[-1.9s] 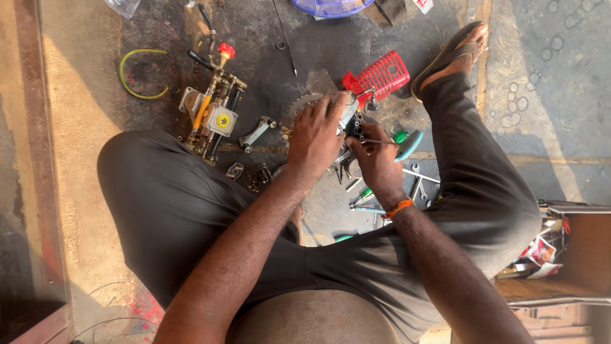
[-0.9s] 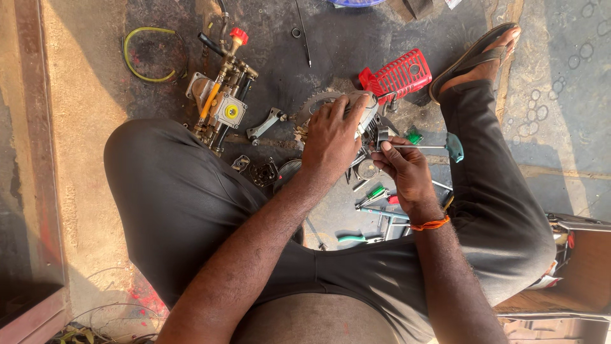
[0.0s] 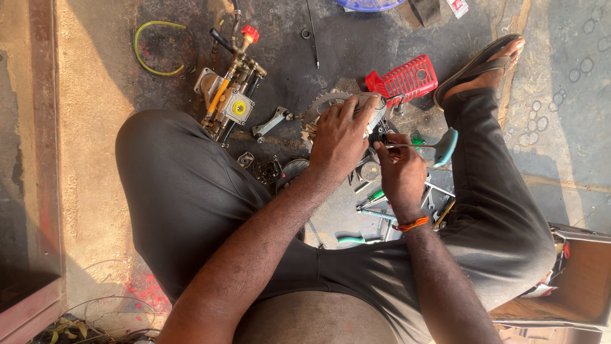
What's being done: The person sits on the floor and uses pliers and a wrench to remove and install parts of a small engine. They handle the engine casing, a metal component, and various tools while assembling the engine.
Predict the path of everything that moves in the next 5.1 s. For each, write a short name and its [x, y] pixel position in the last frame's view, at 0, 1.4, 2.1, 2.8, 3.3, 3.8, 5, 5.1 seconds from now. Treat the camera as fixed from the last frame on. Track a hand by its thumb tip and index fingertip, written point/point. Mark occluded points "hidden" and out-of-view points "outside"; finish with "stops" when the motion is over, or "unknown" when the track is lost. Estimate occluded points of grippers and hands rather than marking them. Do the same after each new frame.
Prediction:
teal T-handle wrench: [426, 146] [416, 149] [402, 159] [417, 156] [418, 155] [412, 154] stops
left hand: [364, 139]/[371, 94] [365, 137]/[382, 114] [365, 145]/[375, 113] [373, 150]/[377, 111] [374, 150]/[377, 113] [375, 148]/[378, 111] [376, 148]/[380, 121] [376, 147]/[379, 121]
right hand: [377, 145]/[387, 139] [372, 145]/[385, 140] [373, 149]/[384, 137] [434, 179]/[420, 150] [418, 173]/[429, 109] [426, 165]/[422, 136] [424, 176]/[421, 146] [421, 173]/[421, 145]

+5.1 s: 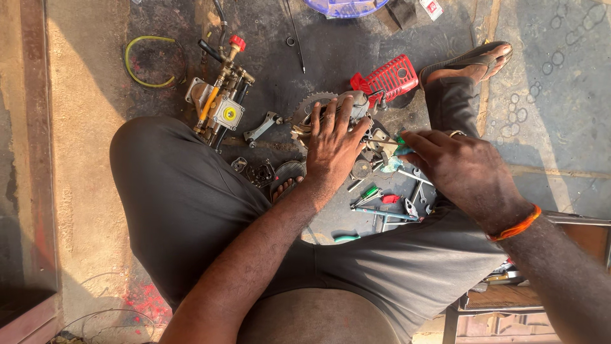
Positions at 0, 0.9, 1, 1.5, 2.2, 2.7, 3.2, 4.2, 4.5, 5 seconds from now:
teal T-handle wrench: [396, 144] [405, 150] [400, 148] [400, 148] [398, 148] [400, 146] [421, 141] [389, 132] [368, 137] [404, 123]
left hand: [364, 143]/[365, 117] [365, 143]/[363, 119] [364, 143]/[362, 120] [365, 144]/[364, 118] [364, 145]/[363, 117] [361, 145]/[362, 114] [364, 145]/[363, 117] [350, 137]/[346, 97] [349, 135]/[345, 98] [353, 138]/[344, 98]
right hand: [405, 161]/[403, 135] [408, 153]/[405, 122] [409, 164]/[406, 126] [412, 176]/[408, 127] [410, 136]/[395, 127] [408, 143]/[412, 121] [421, 143]/[425, 140] [377, 137]/[389, 127] [354, 140]/[368, 126] [410, 130]/[418, 115]

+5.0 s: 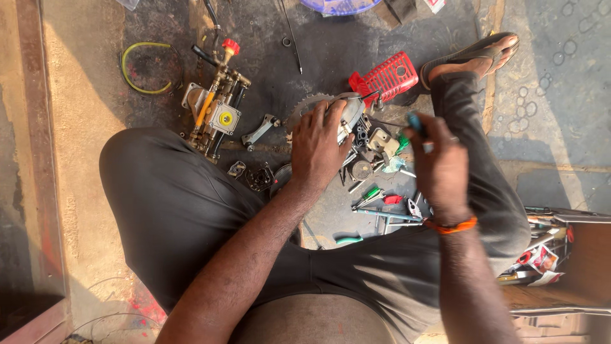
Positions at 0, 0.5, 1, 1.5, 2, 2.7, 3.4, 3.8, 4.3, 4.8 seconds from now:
left hand: [350, 140]/[339, 101] [352, 139]/[339, 100] [352, 138]/[340, 99] [353, 137]/[341, 99] [351, 138]/[341, 101] [351, 136]/[341, 99] [363, 126]/[363, 118] stops
right hand: [407, 132]/[415, 117] [413, 126]/[422, 109] [411, 128]/[415, 108] [402, 166]/[396, 110] [396, 138]/[405, 96] [401, 107]/[395, 114] [401, 160]/[394, 116] [402, 109]/[397, 108] [403, 103]/[391, 101] [403, 111]/[399, 104]

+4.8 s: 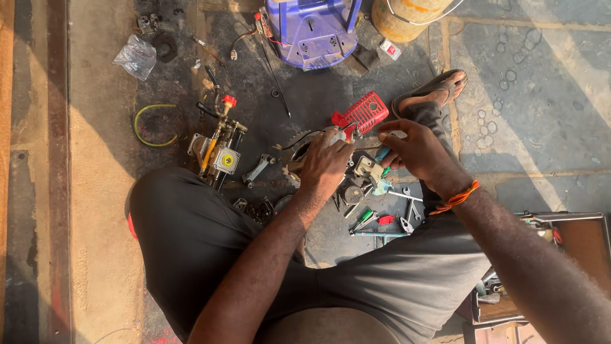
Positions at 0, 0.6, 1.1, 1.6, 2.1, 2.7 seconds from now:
left hand: [346, 154]/[350, 144] [344, 153]/[350, 143] [350, 156]/[346, 130] [349, 163]/[343, 131] [346, 162]/[338, 129] [347, 163]/[326, 130]
right hand: [377, 133]/[373, 129] [379, 130]/[375, 128] [378, 127]/[374, 128] [375, 157]/[377, 128] [386, 174]/[377, 131] [381, 141]/[380, 133]

